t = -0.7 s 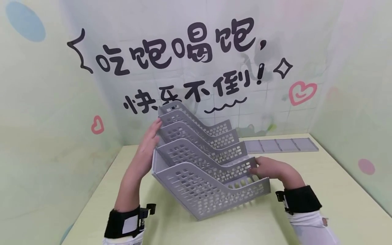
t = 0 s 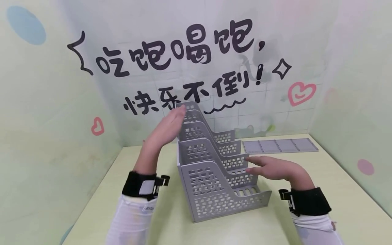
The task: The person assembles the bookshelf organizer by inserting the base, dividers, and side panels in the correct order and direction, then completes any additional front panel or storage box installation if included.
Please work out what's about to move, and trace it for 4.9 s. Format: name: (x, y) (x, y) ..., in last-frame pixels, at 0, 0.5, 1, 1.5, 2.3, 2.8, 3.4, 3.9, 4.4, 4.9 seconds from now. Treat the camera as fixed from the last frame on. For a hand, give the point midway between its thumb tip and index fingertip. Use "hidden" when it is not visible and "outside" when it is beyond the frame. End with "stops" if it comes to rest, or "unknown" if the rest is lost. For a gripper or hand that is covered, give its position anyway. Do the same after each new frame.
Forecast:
gray perforated file organizer: (213, 167) (213, 167) (213, 166) (214, 164) (213, 167) (201, 168) stops
flat gray front panel: (280, 146) (280, 146) (280, 146) (280, 146) (280, 146) (280, 146) (281, 149) (277, 158) (267, 163) (252, 155)
left hand: (180, 107) (182, 103) (186, 106) (191, 112) (175, 138) (160, 140) stops
right hand: (238, 165) (235, 167) (233, 165) (230, 169) (233, 171) (236, 160) (264, 156) (280, 165) (270, 159) (249, 142)

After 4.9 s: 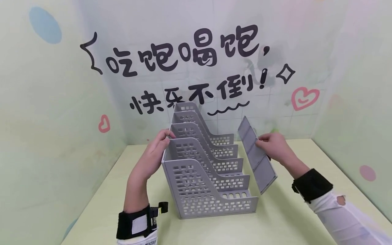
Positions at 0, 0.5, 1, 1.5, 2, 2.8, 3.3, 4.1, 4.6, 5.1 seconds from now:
flat gray front panel: (255, 154) (250, 154) (249, 155) (247, 156) (247, 158) (247, 159) (247, 158) (247, 172) (247, 171) (252, 180)
left hand: (166, 139) (166, 139) (166, 139) (166, 139) (166, 139) (166, 138) (167, 137) (166, 138) (166, 136) (180, 164)
right hand: (252, 143) (245, 146) (245, 147) (244, 148) (241, 150) (231, 137) (230, 138) (228, 148) (229, 150) (235, 163)

